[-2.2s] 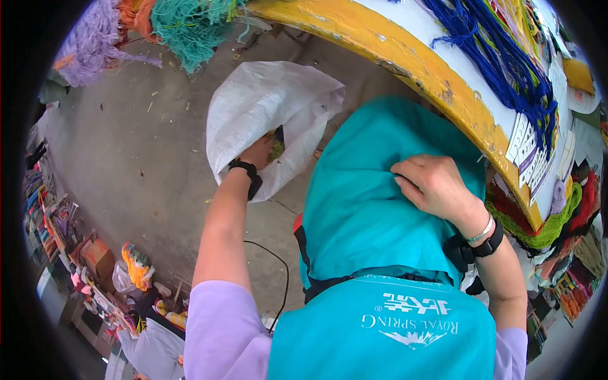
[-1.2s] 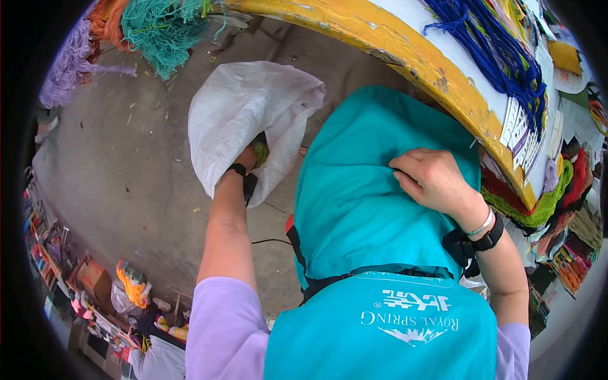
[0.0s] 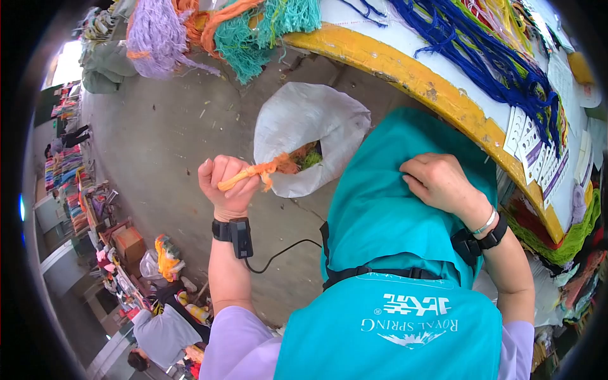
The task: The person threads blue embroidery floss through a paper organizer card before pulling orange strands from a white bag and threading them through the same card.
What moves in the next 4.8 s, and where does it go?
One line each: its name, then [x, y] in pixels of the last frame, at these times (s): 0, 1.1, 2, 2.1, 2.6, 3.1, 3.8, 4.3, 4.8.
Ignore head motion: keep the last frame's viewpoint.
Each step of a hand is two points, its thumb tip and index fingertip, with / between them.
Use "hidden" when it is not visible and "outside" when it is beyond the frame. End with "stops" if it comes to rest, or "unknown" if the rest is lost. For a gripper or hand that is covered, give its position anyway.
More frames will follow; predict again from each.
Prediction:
loose orange floss bundle: [261, 169] outside outside outside [122, 146] [162, 214] [246, 178] [230, 211] [312, 154]
right hand: [409, 180]/[411, 175] [394, 183]/[382, 173] [380, 205]/[367, 189] [381, 204]/[367, 187] [408, 174]/[400, 167] [409, 181]/[400, 175] [408, 184]/[398, 178] [403, 182]/[395, 177] [408, 183]/[401, 176]

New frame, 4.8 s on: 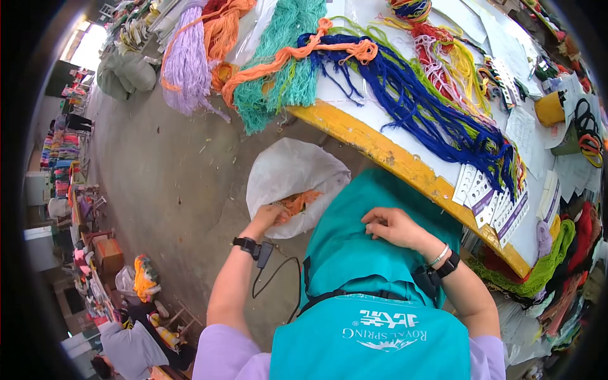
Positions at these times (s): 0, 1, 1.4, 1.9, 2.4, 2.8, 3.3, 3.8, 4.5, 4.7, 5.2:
knotted orange floss bundle: [290, 54] [330, 44] [313, 43] [324, 128] [358, 172] [364, 177] [401, 150] [360, 139] [294, 202] [296, 204] [302, 199]
left hand: [282, 208]/[286, 216] [326, 26]/[312, 29] [306, 12]/[308, 18] [410, 166]/[410, 171] [450, 229]/[445, 225] [341, 47]/[338, 41] [380, 138]/[387, 133] [385, 216]/[379, 175] [272, 198]/[280, 195] [280, 207]/[286, 204] [244, 200]/[241, 198]
right hand: [370, 229]/[366, 224] [390, 238]/[384, 228] [405, 241]/[399, 231] [407, 198]/[394, 164] [466, 219]/[449, 213] [457, 209]/[442, 207] [431, 156]/[415, 156] [376, 179]/[356, 170] [334, 210]/[331, 196] [352, 201]/[350, 191] [360, 208]/[359, 203]

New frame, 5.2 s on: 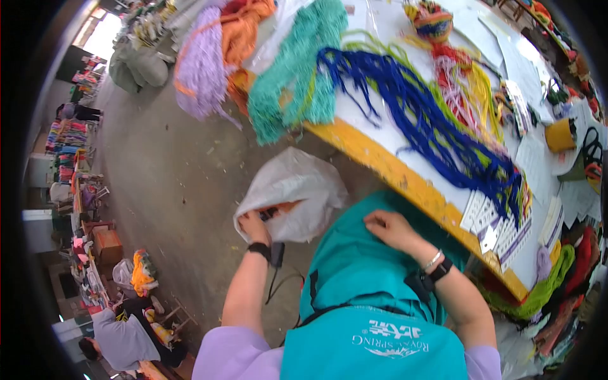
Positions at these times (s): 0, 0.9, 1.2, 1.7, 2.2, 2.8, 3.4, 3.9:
white woven sack: [293, 195] [305, 193] stops
thin orange floss strand: [186, 52] [188, 51] [234, 4] [385, 217] [468, 285] [499, 239] [485, 202] [492, 162]
left hand: [251, 209]/[249, 206] [236, 11]/[232, 11] [227, 2]/[224, 7] [416, 265]/[413, 256] [431, 317]/[434, 305] [508, 244]/[513, 241] [487, 187]/[486, 197] [359, 150]/[356, 159]
right hand: [369, 227]/[368, 222] [395, 246]/[389, 239] [407, 247]/[398, 239] [421, 214]/[405, 197] [521, 274]/[524, 256] [511, 268]/[514, 254] [514, 237]/[503, 230] [580, 206]/[569, 201]

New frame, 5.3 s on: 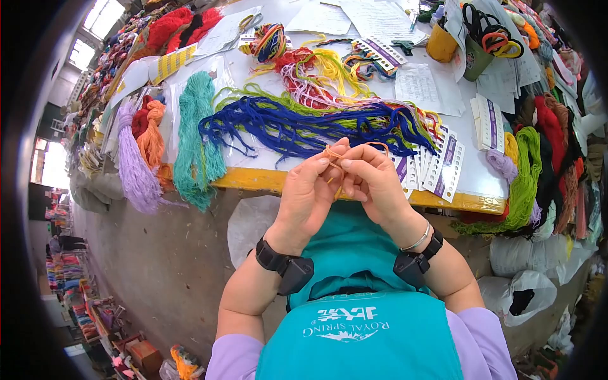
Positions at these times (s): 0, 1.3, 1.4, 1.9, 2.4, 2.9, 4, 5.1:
thin orange floss strand: [337, 157] [339, 157] [339, 157] [341, 157] [342, 155] [340, 160] [342, 156] [373, 182]
left hand: [324, 157]/[341, 145] [318, 156]/[335, 143] [319, 156]/[335, 144] [321, 157]/[337, 148] [325, 154]/[337, 149] [324, 156]/[334, 148] [326, 152]/[342, 151] [177, 166]/[184, 166]
right hand: [347, 160]/[344, 162] [348, 160]/[346, 162] [349, 159]/[346, 161] [354, 155]/[348, 159] [343, 164]/[338, 166] [351, 158]/[347, 161] [345, 165]/[342, 165] [529, 90]/[527, 94]

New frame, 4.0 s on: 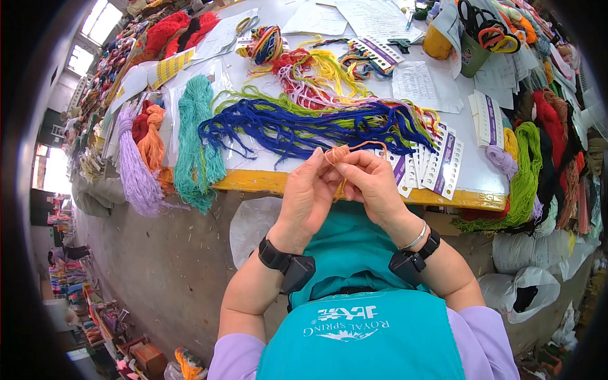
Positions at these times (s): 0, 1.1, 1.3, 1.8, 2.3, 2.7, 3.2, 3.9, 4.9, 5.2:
thin orange floss strand: [339, 156] [369, 180] [358, 184] [430, 212] [390, 175] [429, 182] [431, 181] [429, 181] [422, 177] [426, 177]
white and purple floss organizer card: hidden [371, 174] [371, 174] [371, 174] [371, 174] [371, 174] [375, 170] [364, 177] [361, 182] [363, 182]
left hand: [322, 152]/[338, 151] [177, 169]/[184, 169] [158, 187]/[163, 187] [131, 226]/[137, 229] [301, 167]/[314, 161] [347, 165]/[354, 165] [356, 161]/[361, 163] [349, 163]/[355, 163] [351, 168]/[355, 175] [353, 162]/[354, 167]
right hand: [342, 164]/[339, 164] [526, 84]/[523, 88] [552, 93]/[548, 96] unknown

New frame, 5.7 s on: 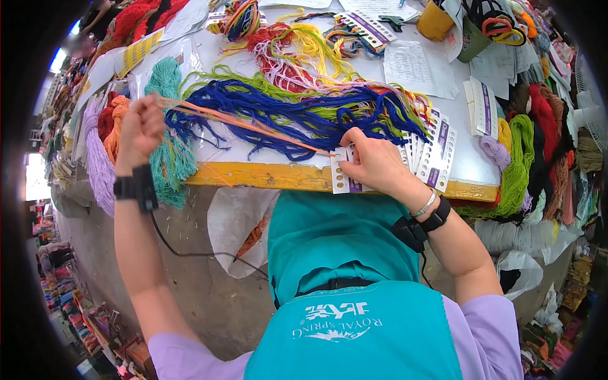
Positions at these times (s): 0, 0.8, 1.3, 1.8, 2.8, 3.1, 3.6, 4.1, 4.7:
thin orange floss strand: [247, 125] [252, 132] [273, 139] [270, 138] [236, 154] stops
white and purple floss organizer card: [351, 173] [329, 186] [334, 172] [332, 174] [404, 186] stops
thick orange floss skein: [115, 128] [115, 128] [113, 116] [88, 129] [290, 170] [291, 187] [299, 205] [259, 202] [251, 190]
left hand: [150, 96]/[148, 104] [278, 116]/[304, 109] [123, 118]/[115, 122] [84, 131]/[86, 134] [291, 198]/[294, 191] [277, 215]/[272, 205] [284, 195]/[291, 169] [234, 188]/[243, 172] [238, 176]/[251, 153]
right hand: [345, 162]/[349, 145] [284, 149]/[288, 143] [314, 143]/[317, 150] [310, 152]/[313, 157] [318, 179]/[317, 134] [320, 184]/[315, 159] [317, 198]/[305, 179] [295, 184]/[287, 173] [257, 193]/[265, 152]

